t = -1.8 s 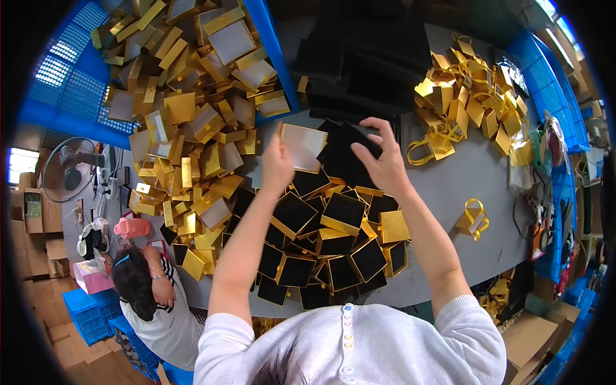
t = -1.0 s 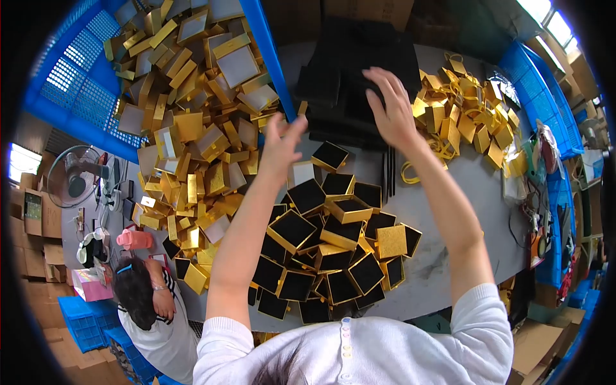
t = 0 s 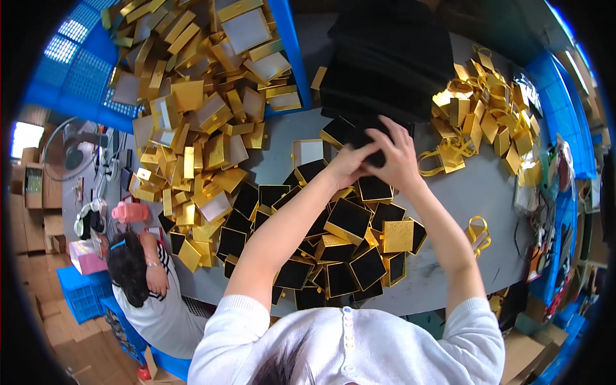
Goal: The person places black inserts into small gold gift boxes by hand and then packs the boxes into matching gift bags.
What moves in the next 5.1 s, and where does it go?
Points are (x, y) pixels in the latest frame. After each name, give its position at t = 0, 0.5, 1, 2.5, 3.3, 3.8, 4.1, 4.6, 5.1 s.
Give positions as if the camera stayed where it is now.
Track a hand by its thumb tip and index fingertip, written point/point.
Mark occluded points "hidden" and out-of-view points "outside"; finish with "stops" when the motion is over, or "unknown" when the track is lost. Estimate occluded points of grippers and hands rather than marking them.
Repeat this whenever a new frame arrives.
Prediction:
gold gift box: (309, 152) (290, 144) (334, 206) hidden hidden hidden hidden hidden hidden
stack of black foam inserts: (369, 149) (390, 155) (345, 199) (314, 203) (312, 213) (303, 235) (303, 235) (303, 235) hidden
gold gift box: (216, 207) (216, 207) (216, 207) (216, 191) (309, 214) (303, 235) (303, 235) (303, 235) hidden
gold gift box: hidden hidden hidden hidden (195, 226) (202, 209) (204, 204) (240, 197) (289, 259)
stack of black foam inserts: hidden hidden hidden (385, 164) (385, 164) (388, 149) (392, 154) (406, 139) (315, 253)
left hand: (378, 143)/(375, 140) (281, 144)/(276, 136) (318, 170)/(339, 166) (198, 194)/(190, 173) (284, 207)/(289, 192) (227, 195)/(208, 180) (198, 207)/(188, 199) (222, 188)/(224, 167) (300, 195)/(313, 172)
right hand: (373, 161)/(374, 130) (403, 141)/(414, 124) (349, 228)/(338, 194) (312, 241)/(313, 203) (314, 236)/(308, 196) (391, 155)/(404, 131) (389, 159)/(405, 139) (398, 151)/(419, 123) (330, 252)/(317, 217)

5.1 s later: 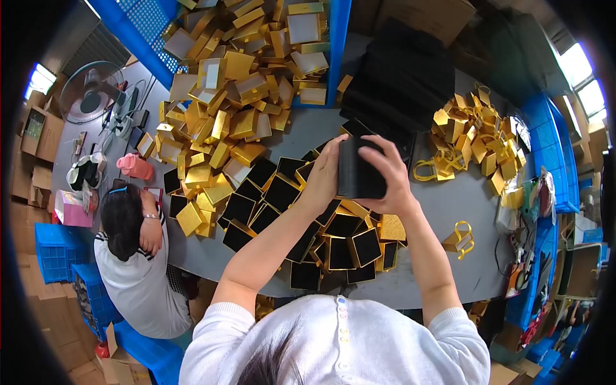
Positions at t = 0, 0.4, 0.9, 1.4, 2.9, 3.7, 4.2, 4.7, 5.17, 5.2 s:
gold gift box: (343, 168) (315, 170) (307, 166) (303, 167) (289, 158) (302, 163) hidden hidden hidden hidden
stack of black foam inserts: (361, 168) (352, 153) (368, 141) (368, 137) (346, 140) (339, 149) (321, 163) (340, 179) (374, 190) (385, 184)
left hand: (342, 143)/(349, 134) (311, 144)/(317, 143) (339, 169)/(301, 131) (324, 158)/(302, 127) (323, 179)/(278, 130) (309, 163)/(299, 142) (258, 166)/(264, 147) (259, 138)/(255, 125) (312, 157)/(313, 140) (316, 158)/(317, 141)
right hand: (357, 194)/(363, 148) (341, 189)/(372, 125) (376, 166)/(361, 125) (399, 153)/(366, 117) (367, 138)/(345, 126) (341, 156)/(339, 142) (303, 183)/(315, 149) (302, 201)/(322, 155) (333, 208)/(360, 156) (339, 197)/(373, 146)

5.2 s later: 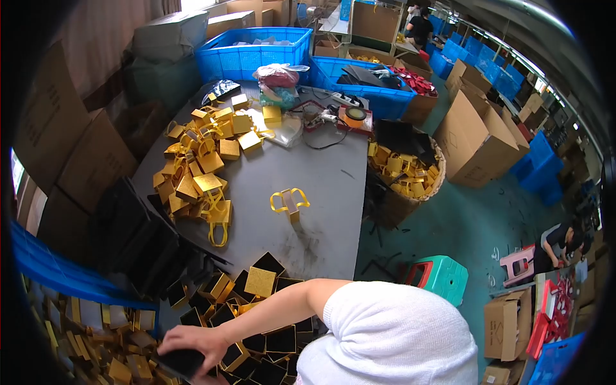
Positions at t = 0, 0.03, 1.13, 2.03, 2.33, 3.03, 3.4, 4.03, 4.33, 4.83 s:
stack of black foam inserts: (181, 362) (177, 353) (178, 355) (170, 372) (167, 343) (186, 384) (186, 367) (189, 379) (183, 380) (183, 380)
gold gift box: hidden hidden outside (195, 378) (190, 383) hidden hidden hidden hidden hidden
gold gift box: hidden hidden hidden outside outside outside (176, 376) outside stops
stack of black foam inserts: hidden hidden hidden hidden hidden hidden hidden (202, 262) (194, 265) (199, 308)
left hand: (184, 359)/(173, 352) (184, 357)/(173, 350) outside (197, 365)/(168, 377) outside (177, 383)/(171, 377) (179, 366)/(175, 356) (195, 373)/(172, 378) outside outside
right hand: (207, 375)/(167, 351) (197, 370)/(160, 340) (196, 360)/(168, 339) (189, 377)/(164, 357) (172, 332)/(164, 335) outside/(179, 380) (187, 357)/(168, 352) (207, 268)/(189, 252) (185, 267)/(178, 250) (198, 312)/(177, 291)

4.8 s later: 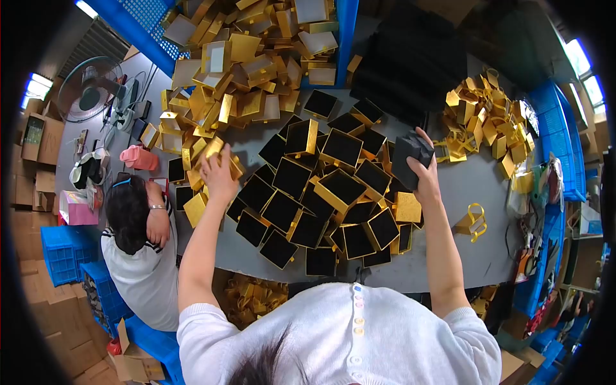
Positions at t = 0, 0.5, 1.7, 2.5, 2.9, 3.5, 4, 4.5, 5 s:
stack of black foam inserts: (410, 159) (329, 189) (374, 159) (375, 166) (377, 173) (318, 183) (373, 143) (383, 140) (370, 141)
gold gift box: (219, 159) (304, 182) (326, 175) (330, 166) (335, 172) hidden hidden hidden hidden
gold gift box: hidden hidden hidden hidden hidden (310, 185) (340, 174) (333, 156) hidden
left hand: (236, 180)/(229, 145) (341, 219)/(304, 148) (331, 181)/(311, 147) (338, 186)/(309, 137) (285, 147)/(268, 127) (314, 162)/(325, 149) (325, 153)/(330, 150) (286, 133)/(280, 118) (299, 139)/(296, 130)
right hand: (410, 160)/(419, 130) (330, 214)/(309, 173) (363, 158)/(378, 122) (370, 163)/(379, 132) (382, 160)/(383, 139) (307, 217)/(300, 166) (404, 136)/(382, 107) (409, 128)/(387, 115) (394, 128)/(371, 119)

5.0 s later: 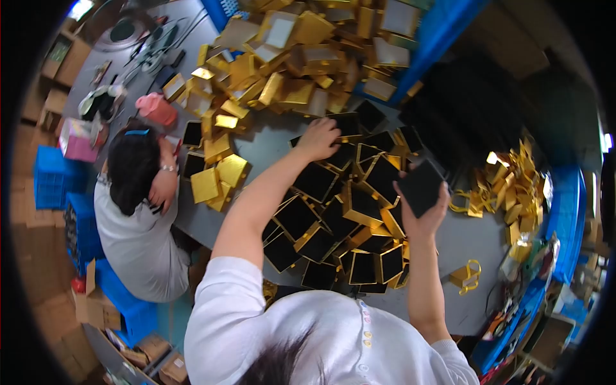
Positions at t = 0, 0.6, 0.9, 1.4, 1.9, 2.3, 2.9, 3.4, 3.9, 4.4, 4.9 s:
stack of black foam inserts: (421, 187) (402, 200) (376, 232) (414, 302) (436, 308) (438, 302) (454, 324) (461, 296) (461, 296) (474, 312) (468, 313)
gold gift box: (232, 170) (238, 153) (340, 215) (420, 310) (441, 312) (441, 306) (456, 325) (461, 296) (461, 296) (474, 312) (468, 313)
gold gift bag with ribbon handles: (464, 276) (464, 276) (464, 276) (464, 276) (464, 276) (468, 272) (455, 299) (462, 311) (455, 294) (467, 298) (462, 295)
left hand: (339, 147)/(338, 136) (257, 164)/(237, 138) (339, 241)/(321, 176) (398, 312)/(415, 254) (436, 314)/(439, 285) (436, 312)/(436, 282) (459, 320)/(463, 298) (483, 317)/(483, 295) (444, 295)/(438, 281) (458, 320)/(477, 294) (454, 321)/(470, 295)
right hand: (448, 183)/(427, 164) (431, 197)/(413, 172) (353, 245)/(378, 212) (412, 334)/(427, 289) (457, 307)/(482, 303) (464, 283)/(486, 270) (456, 317)/(470, 303) (467, 324)/(487, 307) (475, 291)/(473, 285) (483, 292)/(483, 285) (478, 288)/(477, 285)

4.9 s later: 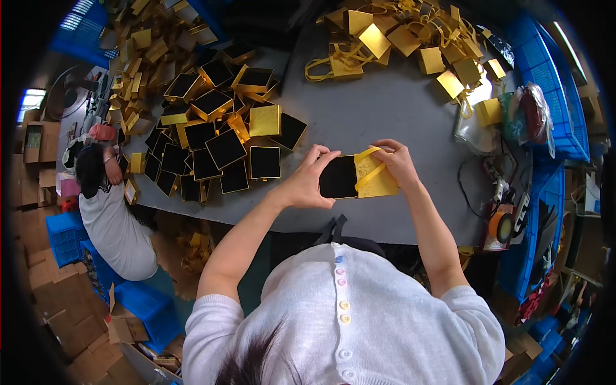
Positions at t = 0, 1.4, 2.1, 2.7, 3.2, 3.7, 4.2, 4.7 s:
pile of gold gift bags: (404, 43) (404, 43) (402, 35) (403, 42) (409, 61) (409, 61) (409, 61) (400, 54)
gold gift bag with ribbon handles: (488, 112) hidden (482, 78) (468, 90) hidden hidden hidden hidden
gold gift bag with ribbon handles: (495, 68) (495, 68) (495, 68) (495, 68) (496, 63) (423, 80) hidden hidden
gold gift bag with ribbon handles: hidden (486, 32) (486, 32) (486, 32) (486, 32) (483, 32) (404, 46) hidden
left hand: (333, 200)/(341, 154) (231, 181)/(228, 170) (372, 9)/outside (400, 3)/outside (395, 1)/outside (393, 11)/(383, 3) stops
right hand: (375, 149)/(376, 146) (465, 55)/(469, 60) (478, 80)/(487, 64) (448, 29)/(455, 26) (491, 67)/(503, 57) (476, 25)/(492, 29) outside/(454, 1) (430, 3)/(435, 9)

